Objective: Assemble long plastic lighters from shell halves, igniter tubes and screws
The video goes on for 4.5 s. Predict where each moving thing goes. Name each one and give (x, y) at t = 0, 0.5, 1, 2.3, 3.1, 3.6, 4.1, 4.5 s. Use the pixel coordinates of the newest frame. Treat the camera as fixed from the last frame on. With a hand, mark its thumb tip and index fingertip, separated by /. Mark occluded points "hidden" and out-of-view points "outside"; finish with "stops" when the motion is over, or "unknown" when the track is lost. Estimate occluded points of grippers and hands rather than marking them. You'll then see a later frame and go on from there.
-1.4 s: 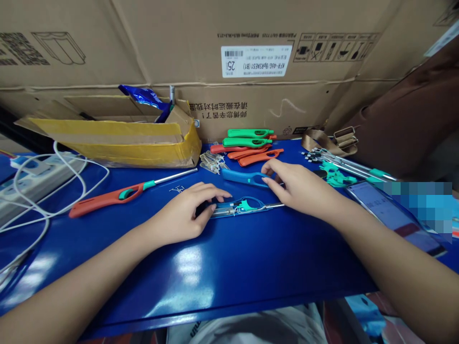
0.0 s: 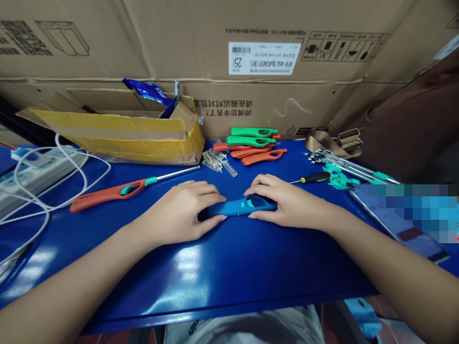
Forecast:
blue lighter shell half: (239, 205) (238, 206) (236, 200) (235, 190) (242, 203) (244, 193) (246, 198) (244, 203)
blue lighter body with igniter tube: (239, 212) (238, 212) (237, 204) (237, 194) (243, 207) (244, 196) (246, 202) (244, 207)
left hand: (224, 216)/(229, 206) (223, 217)/(228, 206) (218, 208)/(225, 200) (231, 200)/(228, 190) (233, 218)/(238, 210) (229, 206)/(226, 201) (223, 206)/(228, 200) (227, 212)/(233, 205)
right hand: (252, 215)/(244, 199) (252, 215)/(243, 199) (259, 203)/(250, 203) (256, 200)/(247, 186) (263, 210)/(265, 211) (267, 197)/(275, 199) (259, 204)/(259, 201) (252, 210)/(246, 208)

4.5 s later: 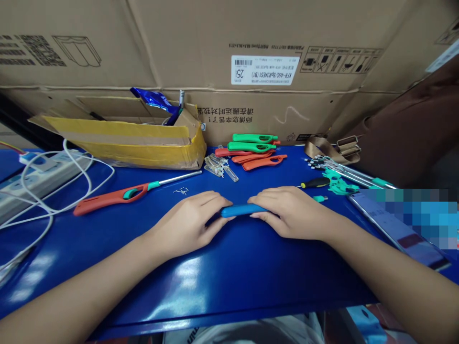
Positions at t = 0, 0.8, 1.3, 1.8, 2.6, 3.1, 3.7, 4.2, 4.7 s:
blue lighter shell half: (245, 208) (237, 188) (231, 184) (235, 196) (231, 194) (234, 198) (238, 205) stops
blue lighter body with igniter tube: (245, 212) (241, 190) (236, 185) (238, 198) (235, 197) (237, 201) (241, 208) stops
small teal collar: (321, 199) (303, 179) (297, 172) (273, 189) (267, 191) (272, 190) (272, 203) stops
left hand: (229, 217)/(234, 210) (224, 201)/(227, 193) (220, 193)/(224, 190) (227, 205)/(234, 199) (231, 199)/(222, 215) (231, 209)/(236, 196) (227, 210)/(230, 198) (227, 213)/(231, 200) (226, 216)/(232, 202)
right hand: (253, 215)/(248, 212) (296, 180)/(292, 167) (296, 174)/(294, 176) (272, 192)/(268, 192) (271, 193)/(262, 190) (272, 193)/(270, 193) (272, 206)/(274, 204) (270, 204)/(274, 205) (315, 182)/(305, 182)

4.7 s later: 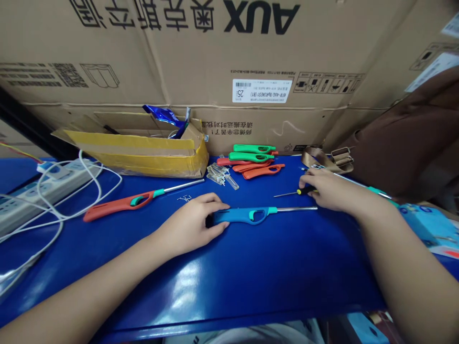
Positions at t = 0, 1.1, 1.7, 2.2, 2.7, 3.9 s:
blue lighter shell half: (240, 215) (242, 223) (253, 221) (260, 223) stops
blue lighter body with igniter tube: (245, 217) (246, 225) (257, 222) (263, 225) stops
black and yellow screwdriver: (308, 189) (232, 196) (255, 181) (284, 175) (276, 183) (280, 186)
tiny silver screw: hidden hidden (203, 187) (241, 211) (238, 221) (244, 234)
left hand: (228, 223)/(233, 210) (233, 235)/(238, 220) (237, 234)/(242, 216) (242, 228)/(245, 215) (246, 217)/(243, 229) (250, 240)/(250, 244)
right hand: (312, 191)/(302, 190) (228, 197)/(222, 195) (249, 175)/(252, 176) (279, 154)/(284, 167) (277, 162)/(277, 177) (276, 168)/(278, 178)

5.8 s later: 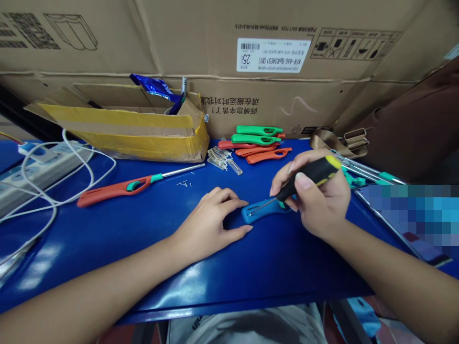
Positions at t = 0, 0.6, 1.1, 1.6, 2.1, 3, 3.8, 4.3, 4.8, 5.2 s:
black and yellow screwdriver: (306, 179) (300, 183) (294, 178) (289, 180) (284, 178) (285, 187) (287, 188) (283, 193) (285, 184) (284, 177)
right hand: (294, 171)/(294, 171) (285, 183)/(286, 178) (276, 184)/(275, 166) (262, 193)/(265, 165) (275, 189)/(271, 149) (271, 197)/(268, 161) (268, 193)/(267, 159) (283, 200)/(270, 162) (285, 193)/(272, 147) (283, 187)/(278, 136)

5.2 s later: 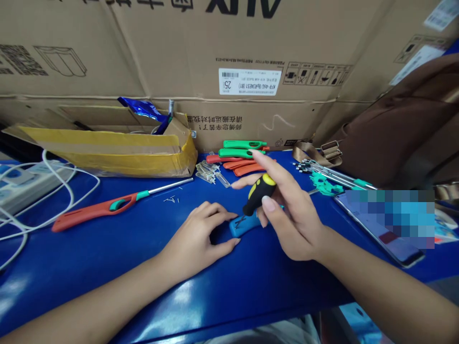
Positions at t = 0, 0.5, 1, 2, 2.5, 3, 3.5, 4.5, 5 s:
black and yellow screwdriver: (259, 193) (252, 214) (256, 198) (251, 208) (250, 209) (253, 210) (251, 204) stops
right hand: (260, 202)/(250, 158) (246, 225)/(237, 193) (246, 210)/(239, 180) (257, 221)/(236, 186) (248, 220)/(236, 191) (241, 218)/(232, 189) (249, 218)/(235, 184) (250, 212)/(236, 182) (254, 210)/(236, 186)

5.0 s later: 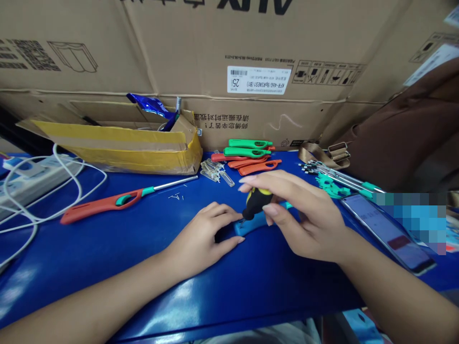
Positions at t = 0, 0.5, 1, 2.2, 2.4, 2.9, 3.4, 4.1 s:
black and yellow screwdriver: (258, 201) (266, 193) (257, 209) (255, 200) (261, 204) (260, 203) (257, 204) (256, 203)
right hand: (262, 209)/(244, 185) (263, 201)/(254, 176) (258, 221)/(241, 192) (259, 211)/(240, 180) (256, 215)/(244, 190) (260, 212)/(244, 186) (261, 214)/(240, 187) (256, 214)/(239, 184)

